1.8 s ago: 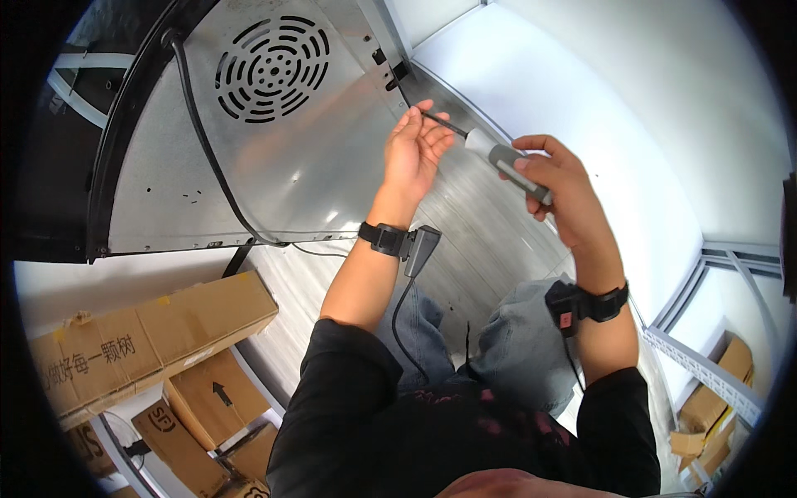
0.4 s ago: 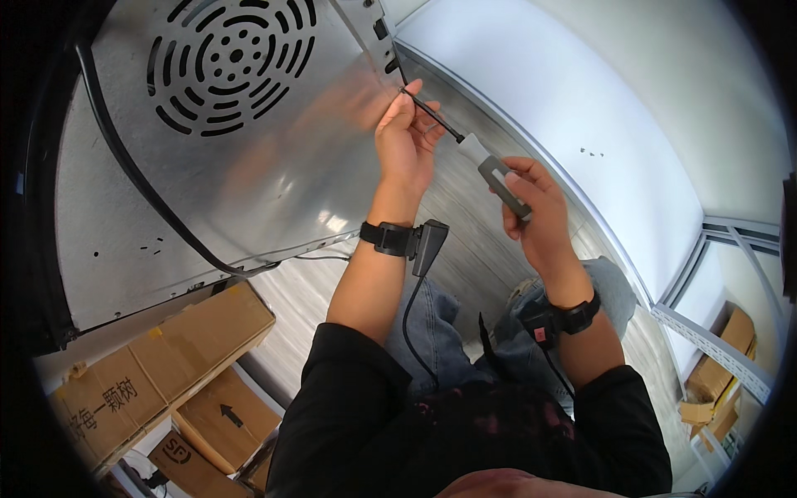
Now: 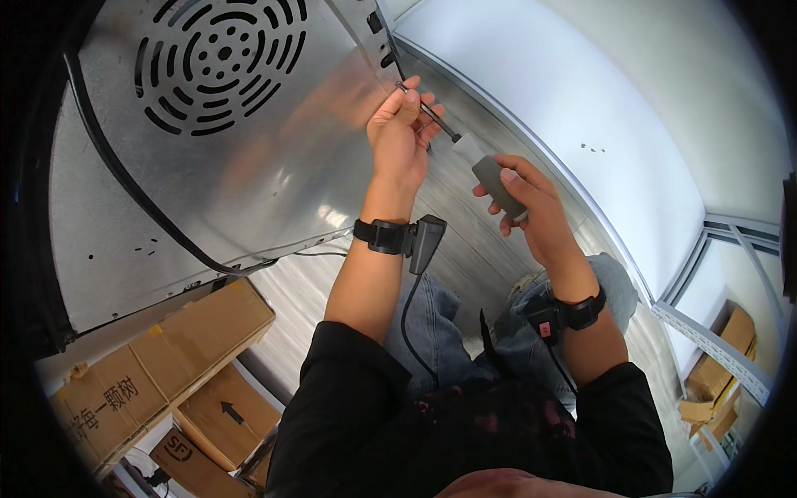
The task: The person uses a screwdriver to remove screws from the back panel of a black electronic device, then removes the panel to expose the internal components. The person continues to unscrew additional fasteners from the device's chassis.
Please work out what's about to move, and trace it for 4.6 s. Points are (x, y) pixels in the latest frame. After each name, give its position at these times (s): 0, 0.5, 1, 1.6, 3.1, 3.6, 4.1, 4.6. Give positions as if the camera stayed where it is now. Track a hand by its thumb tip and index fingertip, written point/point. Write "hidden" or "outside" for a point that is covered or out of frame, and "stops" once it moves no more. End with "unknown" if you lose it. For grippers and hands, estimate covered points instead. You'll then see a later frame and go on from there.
gray-handled screwdriver: (476, 159) (472, 160) (474, 160) (472, 163) (482, 162) (538, 152) (573, 173) (529, 160)
small metal screw: (398, 83) (396, 83) (396, 83) (395, 82) (397, 84) (507, 116) (573, 145) hidden
left hand: (412, 89)/(419, 82) (418, 91)/(420, 85) (419, 91)/(421, 85) (417, 93)/(419, 84) (393, 87)/(412, 84) (483, 108)/(493, 118) (571, 148)/(571, 141) (548, 143)/(548, 135)
right hand: (499, 182)/(492, 162) (480, 185)/(482, 165) (475, 188)/(485, 165) (472, 189)/(479, 171) (492, 186)/(485, 173) (550, 175)/(533, 164) (587, 198)/(570, 183) (544, 186)/(524, 165)

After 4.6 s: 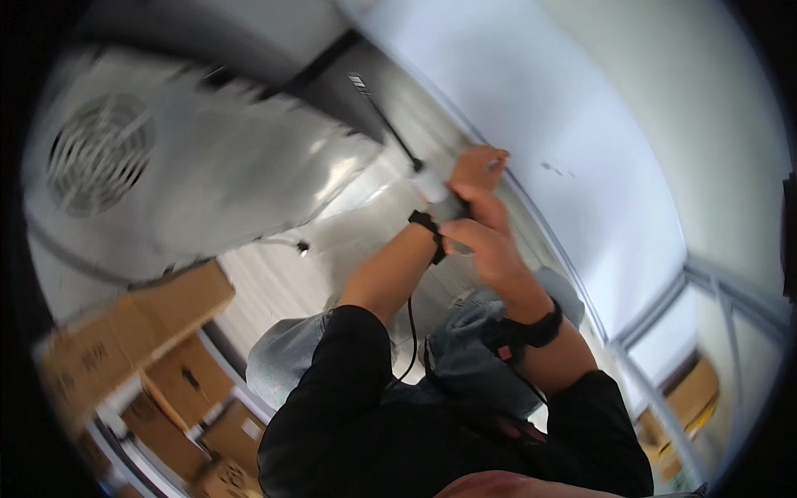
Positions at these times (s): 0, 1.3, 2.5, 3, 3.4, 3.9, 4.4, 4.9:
gray-handled screwdriver: (437, 194) (164, 365) (162, 371) (170, 358) (172, 357) (173, 353) (171, 357) (175, 349)
small metal screw: hidden (95, 278) (102, 258) (113, 238) (114, 236) (118, 230) (115, 231) (119, 224)
left hand: (502, 161)/(505, 152) (100, 290)/(105, 277) (101, 293)/(111, 291) (104, 292)/(121, 289) (107, 291)/(122, 287) (108, 293)/(118, 288) (105, 299)/(114, 288) (112, 291)/(114, 263)
right hand: (447, 227)/(434, 198) (202, 401)/(185, 373) (184, 412)/(188, 378) (197, 386)/(191, 354) (202, 373)/(180, 357) (201, 373)/(186, 340) (193, 379)/(186, 340) (198, 371)/(188, 337)

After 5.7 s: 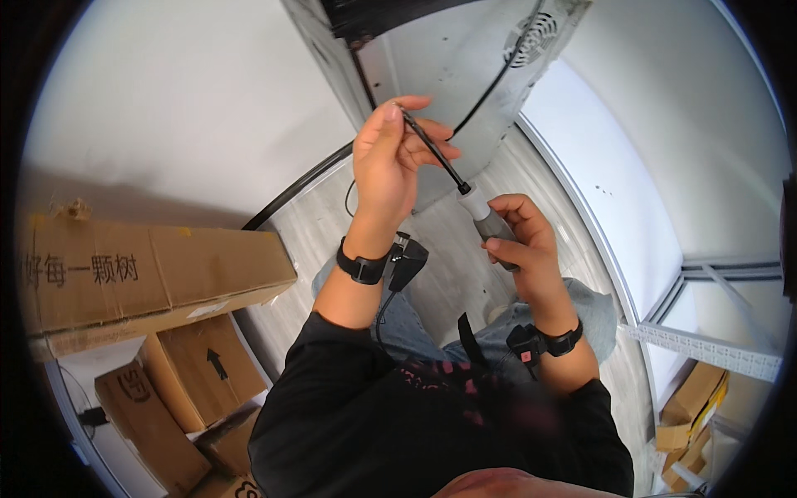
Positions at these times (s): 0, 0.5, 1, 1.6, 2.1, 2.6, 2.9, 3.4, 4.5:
gray-handled screwdriver: (479, 213) (657, 195) (626, 231) (616, 241) (613, 182) (536, 167) (487, 206) (471, 212) (454, 217)
small metal screw: (400, 107) hidden hidden (586, 186) hidden hidden hidden hidden hidden
left hand: (384, 108)/(425, 100) (590, 126)/(597, 130) (583, 169)/(582, 169) (584, 187)/(587, 182) (556, 172)/(552, 174) (446, 160)/(465, 158) (407, 137)/(437, 136) (403, 135)/(427, 136) (405, 137)/(423, 140)
right hand: (492, 244)/(493, 206) (666, 215)/(654, 193) (633, 239)/(628, 233) (623, 249)/(619, 242) (626, 200)/(615, 180) (569, 199)/(546, 157) (511, 235)/(500, 197) (497, 236)/(482, 209) (480, 242)/(464, 216)

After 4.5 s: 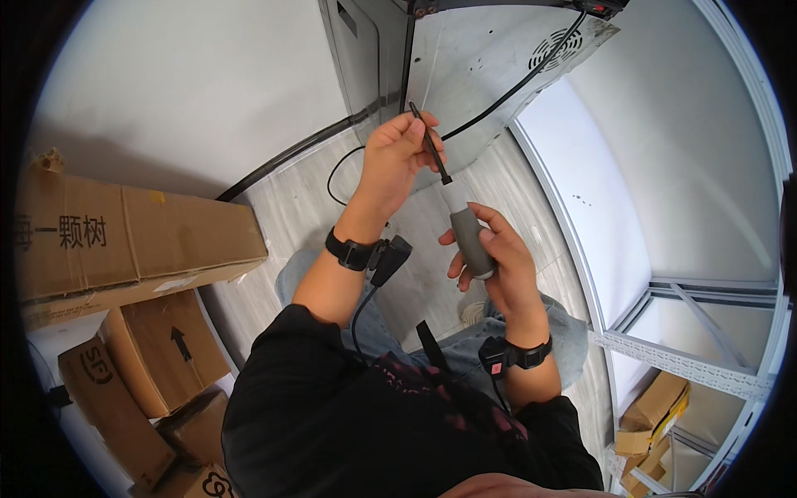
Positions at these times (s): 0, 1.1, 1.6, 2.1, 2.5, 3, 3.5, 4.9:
left hand: (419, 119)/(434, 125) (427, 121)/(437, 123) (421, 123)/(428, 114) (426, 121)/(430, 110) (424, 126)/(429, 111) (421, 121)/(429, 111) (424, 117)/(429, 110) (411, 104)/(428, 108)
right hand: (482, 234)/(464, 207) (463, 220)/(446, 208) (461, 221)/(443, 210) (455, 223)/(449, 210) (468, 222)/(455, 208) (472, 218)/(450, 208) (456, 229)/(457, 203) (466, 229)/(462, 202)

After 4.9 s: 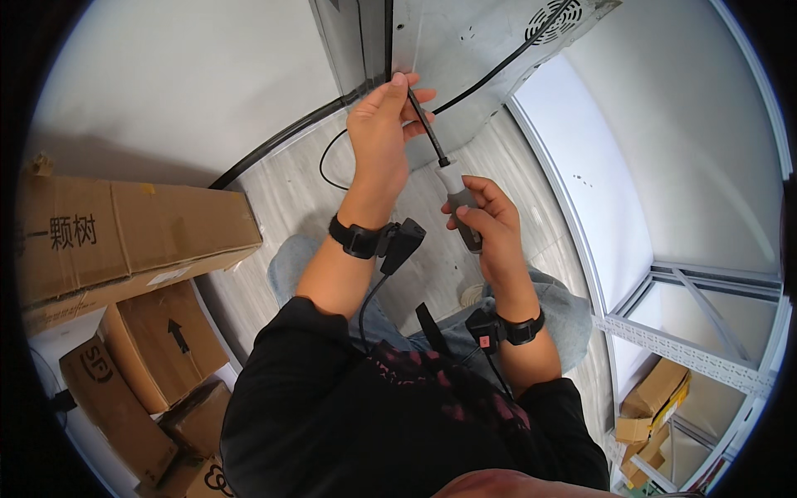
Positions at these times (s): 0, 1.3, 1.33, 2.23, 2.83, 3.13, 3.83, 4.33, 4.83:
gray-handled screwdriver: (455, 188) (462, 193) (465, 194) (621, 201) (593, 206) (583, 191) (546, 157) (474, 189) (443, 188)
small metal screw: hidden (389, 82) (387, 89) (532, 151) (567, 173) hidden hidden hidden hidden
left hand: (398, 77)/(418, 81) (386, 91)/(404, 87) (384, 95)/(401, 89) (561, 174)/(560, 175) (561, 172)/(566, 168) (555, 165)/(558, 159) (463, 127)/(480, 126) (404, 119)/(420, 113) (391, 112)/(405, 103)
right hand: (461, 208)/(457, 180) (472, 215)/(467, 185) (473, 216)/(468, 185) (624, 209)/(620, 199) (596, 214)/(593, 204) (586, 201)/(583, 188) (568, 177)/(555, 152) (488, 210)/(486, 190) (458, 217)/(459, 197)

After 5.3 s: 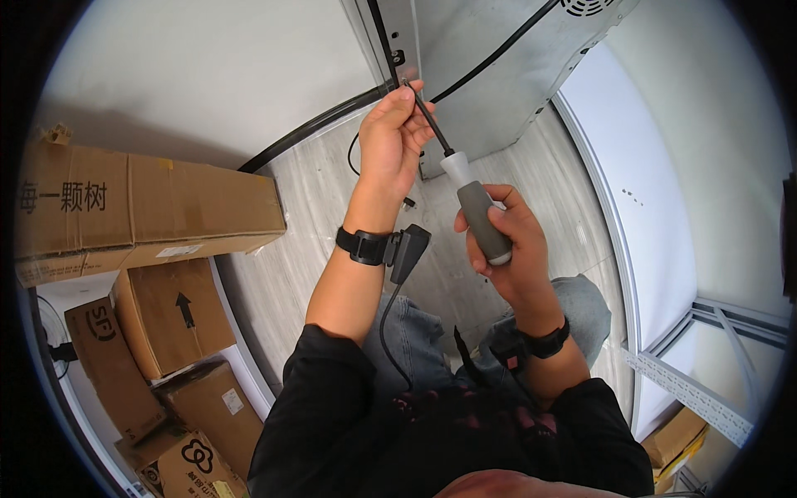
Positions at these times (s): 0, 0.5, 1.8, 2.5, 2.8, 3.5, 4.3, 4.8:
gray-handled screwdriver: (464, 182) (457, 184) (451, 190) (452, 191) (452, 190) (455, 191) (561, 225) (657, 230)
small metal screw: (406, 82) (403, 81) (404, 80) (405, 80) (404, 80) (405, 81) (458, 116) hidden
left hand: (402, 90)/(420, 85) (402, 93)/(419, 89) (417, 91)/(426, 86) (413, 93)/(423, 88) (416, 92)/(423, 88) (409, 96)/(423, 88) (479, 112)/(493, 118) (607, 132)/(610, 136)
right hand: (497, 207)/(480, 193) (472, 218)/(473, 190) (452, 216)/(464, 179) (457, 212)/(453, 187) (451, 214)/(453, 185) (456, 222)/(458, 189) (562, 255)/(553, 221) (660, 248)/(653, 231)

